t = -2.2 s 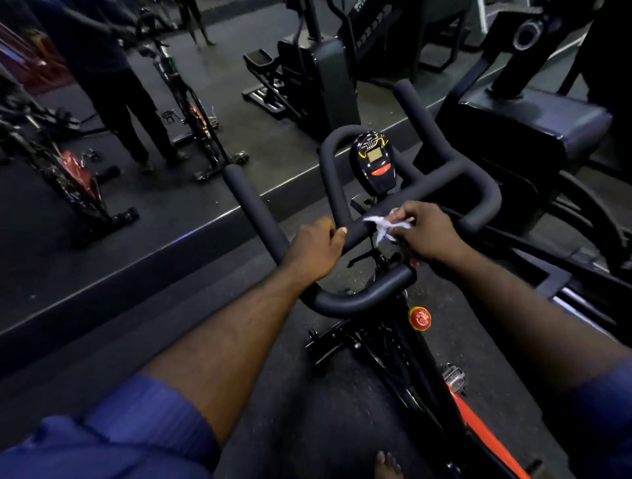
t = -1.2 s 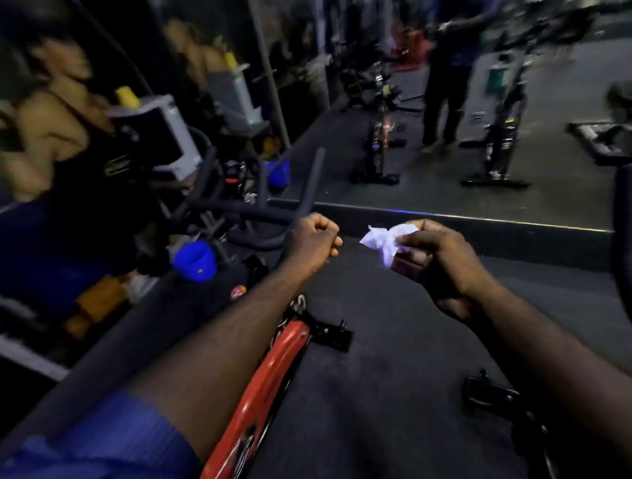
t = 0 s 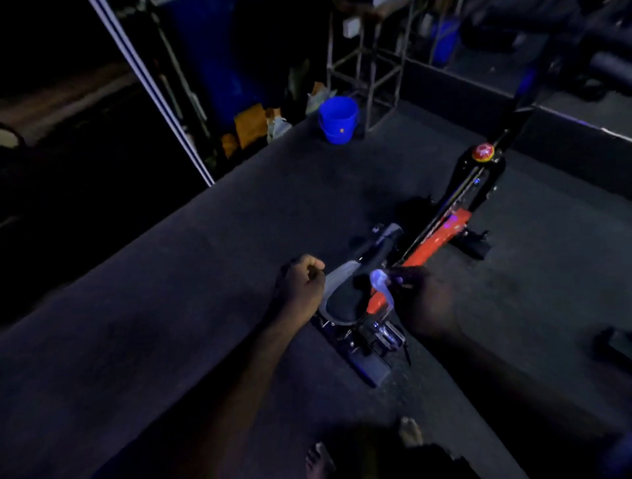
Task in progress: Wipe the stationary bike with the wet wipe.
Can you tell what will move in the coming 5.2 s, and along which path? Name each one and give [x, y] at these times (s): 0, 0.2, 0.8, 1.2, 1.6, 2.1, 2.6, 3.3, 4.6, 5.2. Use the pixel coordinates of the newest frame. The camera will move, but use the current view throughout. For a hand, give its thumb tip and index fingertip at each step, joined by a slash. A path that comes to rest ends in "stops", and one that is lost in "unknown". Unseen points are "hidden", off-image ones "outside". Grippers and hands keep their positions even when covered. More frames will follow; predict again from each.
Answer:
white wet wipe: [379, 281] [361, 277] [363, 274] [370, 270] [362, 285] [382, 240] [390, 223] [358, 227] [327, 276] [369, 311]
left hand: [317, 273]/[323, 269] [330, 260]/[333, 254] [341, 247]/[337, 258] [344, 247]/[339, 257] [344, 247]/[338, 258] [344, 247]/[339, 259] [345, 248]/[339, 260] [301, 235]/[316, 252] [334, 230]/[336, 254] [362, 247]/[350, 255]
right hand: [378, 275]/[383, 290] [363, 270]/[365, 285] [346, 291]/[344, 286] [352, 277]/[370, 265] [355, 294]/[366, 281] [377, 248]/[387, 239] [389, 235]/[397, 227] [331, 254]/[358, 236] [307, 300]/[322, 281] [366, 321]/[352, 303]

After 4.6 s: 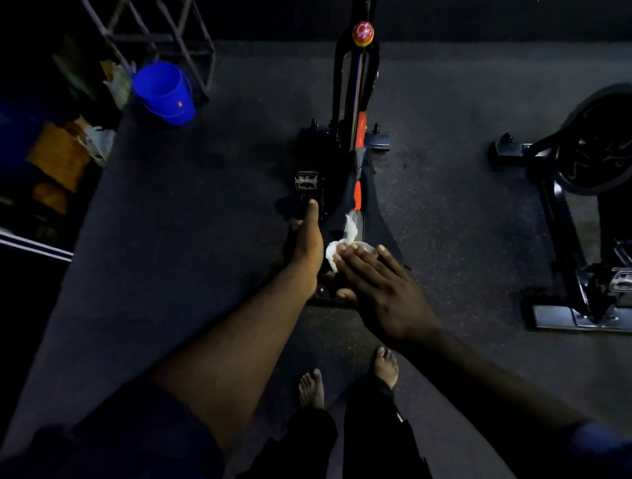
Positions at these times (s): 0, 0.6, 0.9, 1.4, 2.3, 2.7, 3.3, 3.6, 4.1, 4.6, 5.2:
white wet wipe: [346, 246] [410, 246] [393, 218] [382, 175] [339, 163] [316, 220] [291, 252] [342, 273] [358, 181] [351, 141] [357, 273]
left hand: [315, 193]/[322, 219] [351, 191]/[332, 211] [351, 191]/[334, 208] [338, 201]/[329, 211] [340, 193]/[333, 214] [254, 252]/[289, 255] [231, 272]/[269, 274] [254, 239]/[283, 250] [325, 181]/[331, 199] [335, 186]/[332, 206] [364, 201]/[339, 196]
right hand: [348, 286]/[343, 255] [423, 257]/[382, 254] [428, 227]/[384, 230] [381, 188]/[370, 194] [341, 153]/[350, 151] [332, 227]/[338, 223] [300, 273]/[314, 266] [361, 283]/[343, 269] [360, 196]/[354, 191] [354, 144]/[354, 142] [363, 296]/[360, 282]

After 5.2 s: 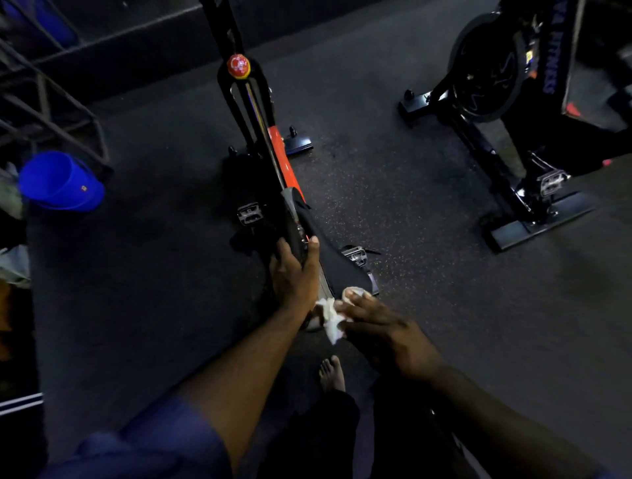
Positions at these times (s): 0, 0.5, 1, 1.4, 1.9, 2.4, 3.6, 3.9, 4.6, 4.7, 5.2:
white wet wipe: [336, 314] [384, 266] [495, 108] outside outside outside outside outside outside outside outside
left hand: [312, 240]/[287, 241] [343, 253]/[323, 240] [410, 89]/[392, 97] outside outside outside outside outside outside outside outside
right hand: [351, 334]/[342, 322] [382, 296]/[387, 295] [501, 87]/[512, 107] outside outside outside outside outside outside outside outside

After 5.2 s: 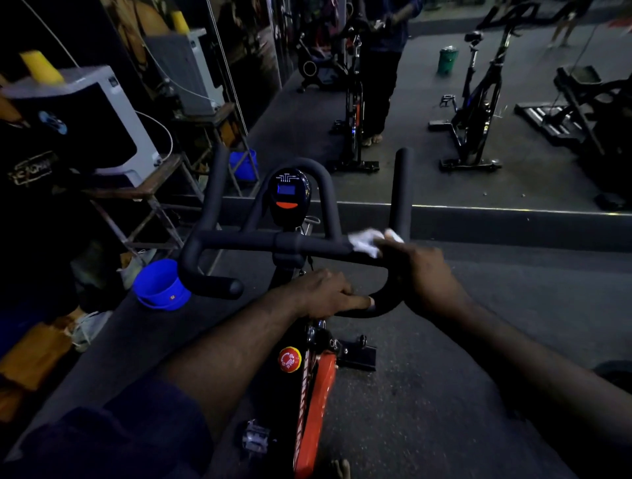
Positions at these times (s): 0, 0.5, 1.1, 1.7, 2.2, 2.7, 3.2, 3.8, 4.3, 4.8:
white wet wipe: [371, 241] [314, 238] [324, 205] [318, 175] [285, 149] [284, 147] [315, 168] [318, 173] [330, 226] [387, 246]
left hand: [373, 302]/[332, 307] [374, 303]/[333, 307] [333, 254]/[323, 249] [312, 262]/[312, 238] [311, 264]/[309, 243] [311, 265]/[307, 246] [308, 254]/[308, 241] [308, 259]/[309, 245] [307, 264]/[309, 244] [331, 255]/[331, 240]
right hand: [390, 270]/[366, 243] [346, 249]/[316, 244] [330, 243]/[315, 219] [331, 183]/[325, 181] [303, 169]/[289, 166] [305, 163]/[290, 158] [321, 183]/[314, 178] [334, 204]/[330, 199] [339, 247]/[329, 246] [400, 264]/[397, 259]

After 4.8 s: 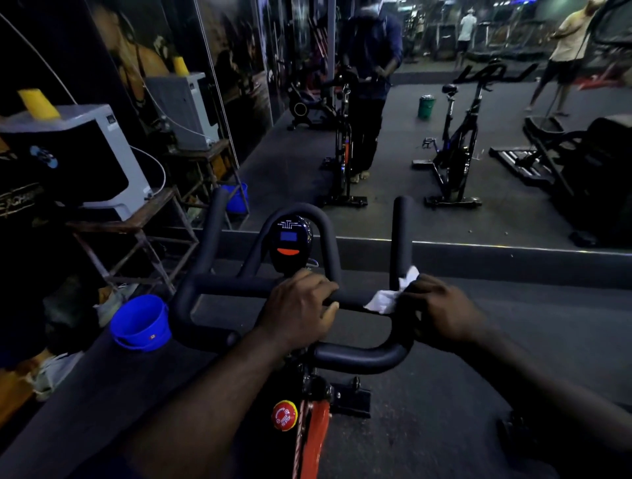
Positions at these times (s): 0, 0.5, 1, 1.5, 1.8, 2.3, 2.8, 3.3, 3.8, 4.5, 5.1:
white wet wipe: [391, 294] [398, 313] [387, 306] [395, 228] [390, 268] [402, 266] [393, 215] [396, 193] [406, 194] [418, 258] [405, 267]
left hand: [335, 304]/[334, 288] [357, 320]/[358, 288] [345, 320]/[357, 292] [369, 278]/[358, 282] [360, 284]/[348, 286] [354, 289]/[344, 287] [378, 276]/[363, 271] [378, 273]/[362, 271] [378, 272]/[363, 270] [378, 273]/[365, 270] [379, 272]/[359, 269]
right hand: [405, 314]/[402, 309] [412, 325]/[398, 322] [419, 353]/[392, 315] [420, 250]/[402, 230] [402, 270]/[393, 268] [410, 296]/[388, 285] [398, 209]/[393, 210] [410, 210]/[393, 205] [415, 210]/[411, 202] [421, 271]/[417, 256] [419, 280]/[402, 272]

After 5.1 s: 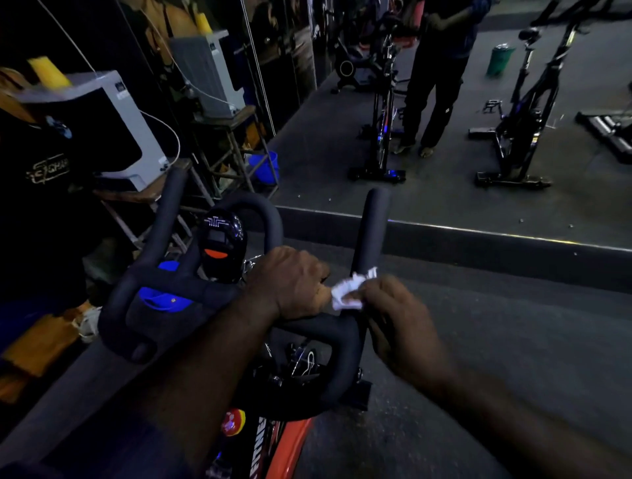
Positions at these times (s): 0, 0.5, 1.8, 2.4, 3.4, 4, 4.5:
white wet wipe: [352, 290] [344, 289] [337, 238] [384, 246] [397, 221] [359, 380] outside
left hand: [330, 288]/[310, 280] [307, 271]/[304, 269] [313, 273]/[310, 279] [310, 277]/[306, 281] [308, 303]/[310, 306] [230, 384]/[231, 375] unknown
right hand: [367, 311]/[347, 297] [347, 291]/[346, 283] [351, 269]/[328, 248] [367, 252]/[363, 242] [413, 249]/[402, 218] [363, 415]/[352, 374] outside

